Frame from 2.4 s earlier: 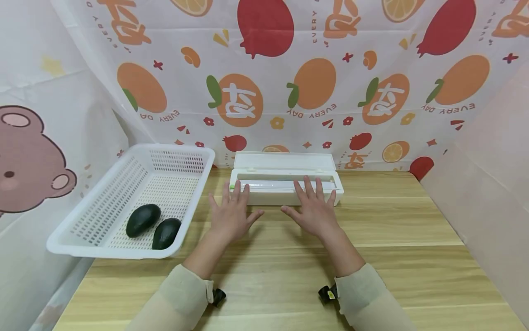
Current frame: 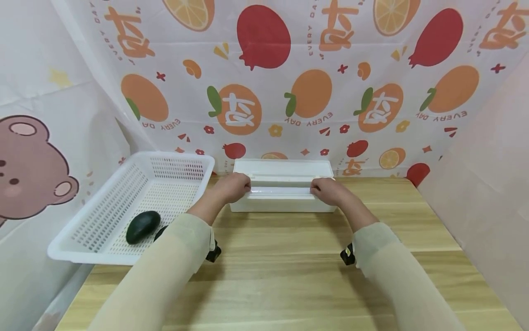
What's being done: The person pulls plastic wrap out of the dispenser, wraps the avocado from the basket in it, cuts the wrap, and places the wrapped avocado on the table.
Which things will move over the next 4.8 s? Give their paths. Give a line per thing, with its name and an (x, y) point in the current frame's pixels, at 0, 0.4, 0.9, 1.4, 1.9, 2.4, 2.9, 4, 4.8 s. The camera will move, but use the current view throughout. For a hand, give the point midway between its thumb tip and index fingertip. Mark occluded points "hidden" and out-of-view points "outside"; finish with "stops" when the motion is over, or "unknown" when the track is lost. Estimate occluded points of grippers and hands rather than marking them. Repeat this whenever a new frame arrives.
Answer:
clear plastic wrap sheet: (281, 190) (281, 189) (281, 189) (281, 188) (282, 187) (282, 186) (283, 185) (285, 183) (286, 179)
left hand: (234, 191) (234, 185) (235, 182) (235, 182) (234, 182) (231, 180) (228, 179) (226, 170) (227, 161)
right hand: (298, 193) (298, 187) (298, 183) (297, 184) (301, 186) (305, 185) (310, 184) (316, 174) (317, 165)

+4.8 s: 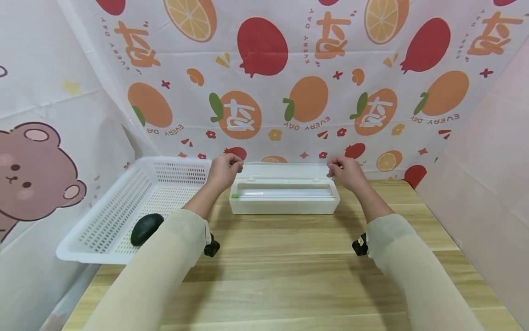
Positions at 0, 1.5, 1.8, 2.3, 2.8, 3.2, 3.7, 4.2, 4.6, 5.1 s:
clear plastic wrap sheet: (285, 180) (285, 177) (285, 175) (285, 172) (286, 169) (286, 166) (286, 162) (286, 158) (286, 154) (287, 149)
left hand: (228, 163) (226, 153) (227, 151) (225, 146) (225, 140) (224, 134) (224, 126) (224, 117) (224, 110) (221, 101)
right hand: (316, 166) (317, 160) (318, 156) (319, 152) (321, 146) (322, 141) (324, 133) (325, 124) (327, 118) (330, 108)

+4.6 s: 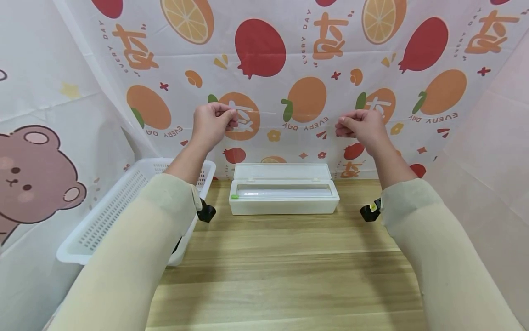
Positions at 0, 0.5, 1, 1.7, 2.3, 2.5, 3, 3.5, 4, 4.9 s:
clear plastic wrap sheet: (285, 154) (286, 149) (286, 146) (286, 139) (286, 133) (286, 131) (287, 129) (289, 145) (289, 201) (283, 247)
left hand: (222, 111) (220, 102) (217, 93) (216, 78) (213, 66) (211, 62) (214, 59) (216, 84) (230, 203) (231, 298)
right hand: (325, 118) (328, 109) (329, 99) (333, 84) (336, 71) (338, 68) (343, 67) (356, 96) (331, 217) (307, 298)

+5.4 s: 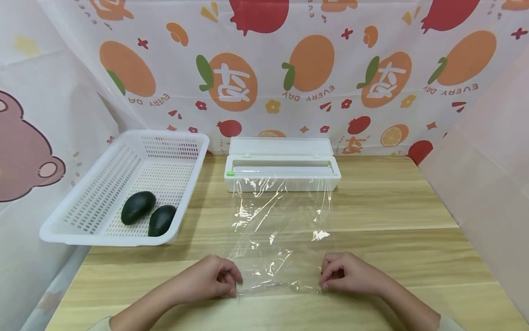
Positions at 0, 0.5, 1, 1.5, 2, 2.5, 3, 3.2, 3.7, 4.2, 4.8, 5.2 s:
dark green avocado: (161, 221) (161, 221) (161, 221) (161, 221) (161, 221) (162, 216) (160, 202) (156, 197) (154, 186) (159, 182) (205, 197) (239, 215)
left hand: (223, 290) (221, 290) (216, 292) (179, 243) (145, 211) (148, 220) (151, 205) (148, 197) (143, 186) (151, 179) (198, 198) (231, 217)
right hand: (309, 289) (314, 292) stops

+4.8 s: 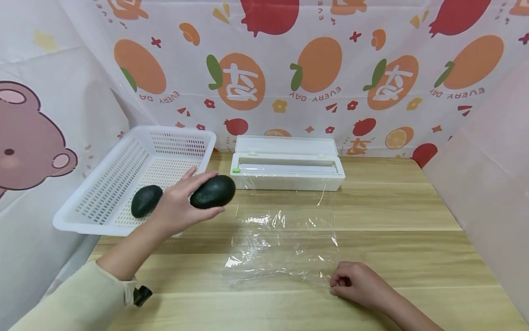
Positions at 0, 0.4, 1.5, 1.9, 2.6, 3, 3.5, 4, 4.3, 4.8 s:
dark green avocado: (213, 192) (245, 212) (283, 246) (282, 246) (282, 247) (281, 249) (284, 247) stops
clear plastic wrap sheet: (283, 233) (284, 233) (285, 231) (286, 231) (285, 232) (285, 231) (286, 230) (285, 228) (285, 224) (285, 221)
left hand: (206, 193) (237, 213) (274, 247) (274, 247) (273, 248) (273, 248) (276, 247) (277, 247) (277, 248) (274, 241)
right hand: (318, 292) (318, 293) (319, 294) (319, 293) (317, 289) (293, 285) (285, 283) (284, 274) (284, 256) (277, 241)

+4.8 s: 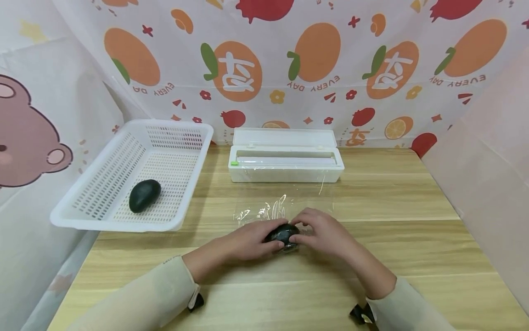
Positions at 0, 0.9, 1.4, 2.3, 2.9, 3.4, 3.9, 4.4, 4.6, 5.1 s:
left hand: (273, 234) (270, 240) (271, 234) (264, 237) (265, 229) (266, 229) (264, 226) (272, 231) (271, 229) (271, 227)
right hand: (276, 234) (275, 232) (276, 228) (270, 231) (272, 226) (274, 227) (273, 226) (275, 222) (277, 209) (273, 217)

